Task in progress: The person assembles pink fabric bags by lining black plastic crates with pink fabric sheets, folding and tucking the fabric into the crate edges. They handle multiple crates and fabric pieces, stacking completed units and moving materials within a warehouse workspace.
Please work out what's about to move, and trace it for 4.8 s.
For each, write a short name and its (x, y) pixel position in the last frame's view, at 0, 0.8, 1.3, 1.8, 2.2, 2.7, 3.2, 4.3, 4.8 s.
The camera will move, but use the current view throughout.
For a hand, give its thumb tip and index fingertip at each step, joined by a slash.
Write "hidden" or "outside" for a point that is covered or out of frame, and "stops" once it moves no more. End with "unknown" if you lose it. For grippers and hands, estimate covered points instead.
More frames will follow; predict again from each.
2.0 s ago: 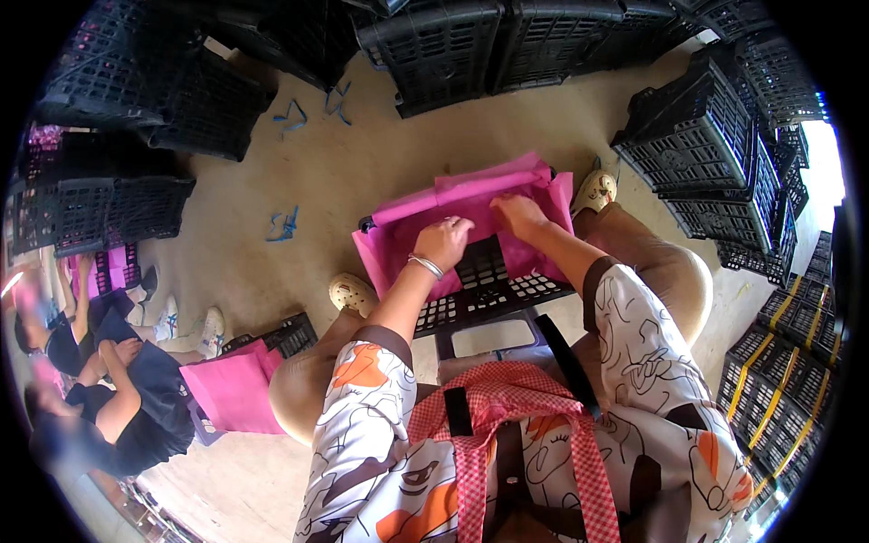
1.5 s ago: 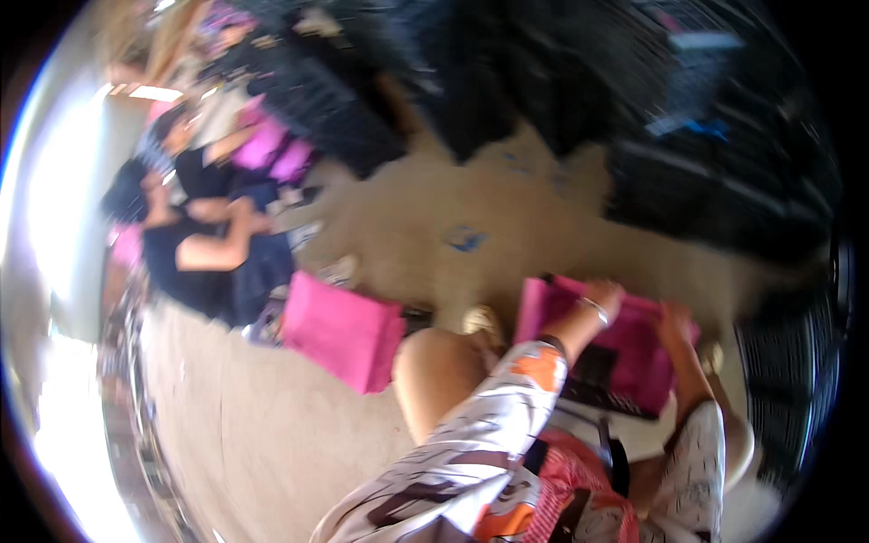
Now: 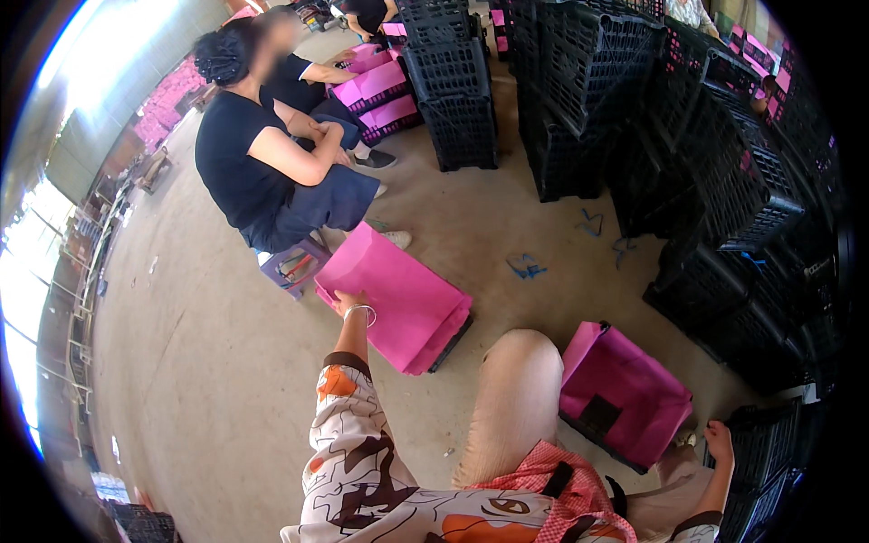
left hand: (360, 287)/(334, 293) (344, 296)/(321, 290) (335, 286)/(318, 284) (334, 269)/(331, 275) (335, 270)/(328, 276) (334, 277)/(323, 267) (331, 279)/(322, 264) (333, 282)/(320, 280) (329, 270)/(322, 273)

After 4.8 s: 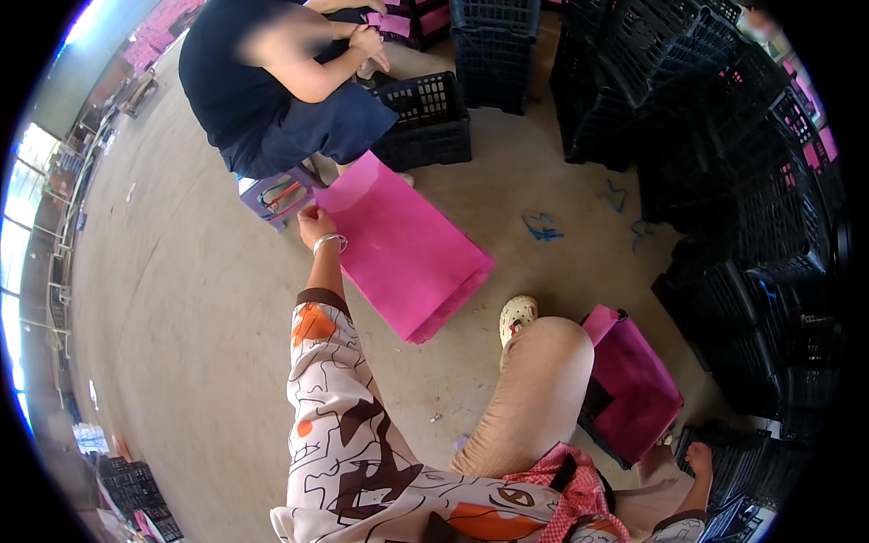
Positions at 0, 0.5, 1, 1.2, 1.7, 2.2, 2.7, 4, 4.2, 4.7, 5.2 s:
pink fabric sheet: (402, 246) (398, 241) (639, 224) (762, 324) (715, 415) (658, 411) (608, 396) (606, 397) (603, 393) (601, 396) (594, 407)
left hand: (321, 205)/(312, 207) (336, 181)/(336, 186) (659, 166)/(649, 151) (776, 280)/(770, 265) (732, 358)/(732, 351) (620, 393)/(627, 394) (559, 396)/(568, 395) (561, 399)/(561, 396) (560, 395)/(560, 393) (556, 400)/(557, 397) (542, 413)/(543, 411)
right hand: (691, 447)/(690, 446) (688, 440)/(688, 437) (692, 388)/(696, 372) (730, 391)/(747, 346) (743, 435)/(740, 425) (661, 447)/(660, 437) (609, 442)/(608, 434) (608, 447)/(604, 439) (601, 446)/(599, 440) (603, 447)/(599, 438) (594, 465)/(589, 453)

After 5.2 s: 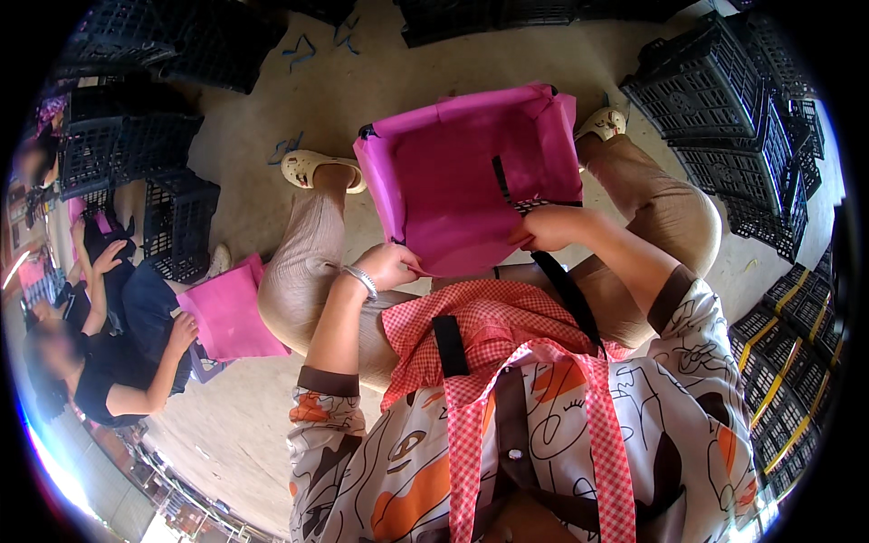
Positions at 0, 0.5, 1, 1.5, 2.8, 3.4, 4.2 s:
left hand: (411, 277)/(417, 271) (430, 245)/(436, 220) (440, 243)/(440, 222) (451, 206)/(439, 193) (449, 225)/(438, 222) (464, 188)/(454, 183) (494, 249)/(494, 234)
right hand: (528, 250)/(513, 243) (515, 237)/(506, 212) (501, 229)/(504, 217) (470, 198)/(473, 197) (484, 196)/(490, 193) (521, 254)/(527, 255) (504, 234)/(500, 232)

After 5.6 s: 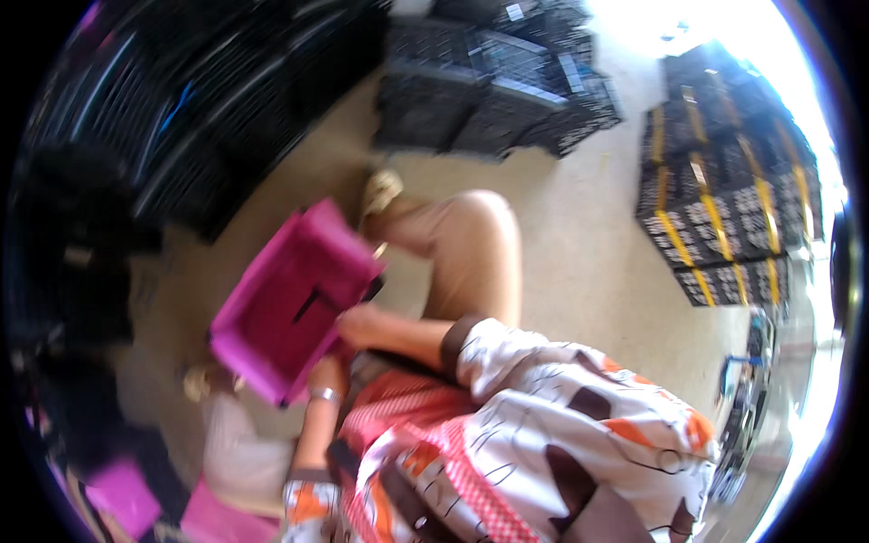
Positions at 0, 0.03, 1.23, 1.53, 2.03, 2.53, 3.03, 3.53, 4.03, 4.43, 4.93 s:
pink fabric sheet: (310, 346) (309, 340) (288, 337) (283, 331) (269, 327) (238, 315) (303, 313) (317, 322) (319, 316) (319, 315) (273, 302)
left hand: (345, 359)/(341, 362) (347, 356)/(342, 361) (261, 365)/(255, 359) (250, 352)/(248, 345) (231, 346)/(229, 336) (203, 345)/(198, 334) (294, 357)/(295, 341) (309, 362)/(315, 351) (310, 354)/(315, 344) (304, 345)/(306, 336) (259, 335)/(257, 323)
right hand: (347, 336)/(347, 330) (342, 331)/(344, 325) (301, 291)/(302, 294) (296, 284)/(298, 289) (277, 271)/(275, 275) (256, 242)/(254, 246) (358, 265)/(356, 265) (376, 292)/(381, 293) (369, 279)/(374, 278) (359, 265)/(361, 261) (341, 246)/(337, 241)

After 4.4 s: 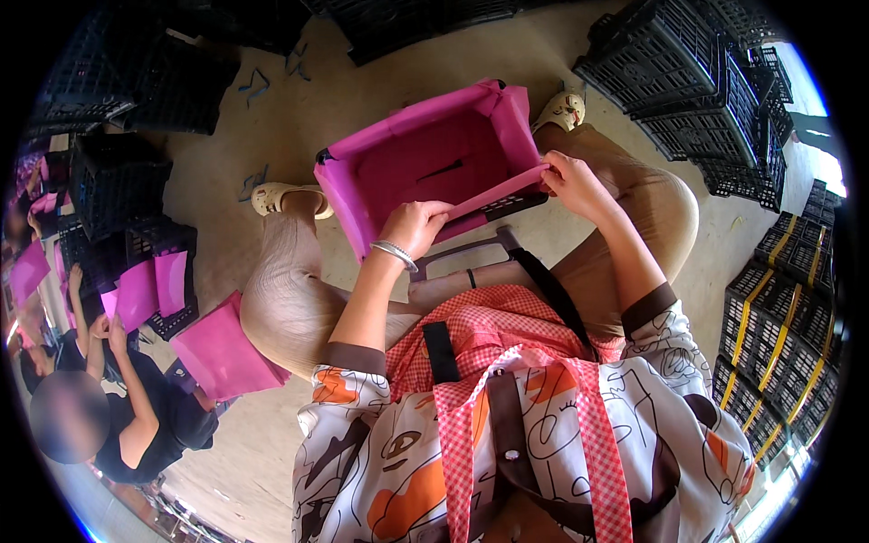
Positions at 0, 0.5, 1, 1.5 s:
pink fabric sheet: (475, 194) (463, 158) (473, 186) (470, 191)
left hand: (443, 215)/(448, 207) (428, 184)/(436, 170) (446, 228)/(449, 223) (452, 240)/(456, 235)
right hand: (543, 172)/(544, 168) (562, 148)/(561, 142) (548, 193)/(549, 189) (554, 202)/(551, 198)

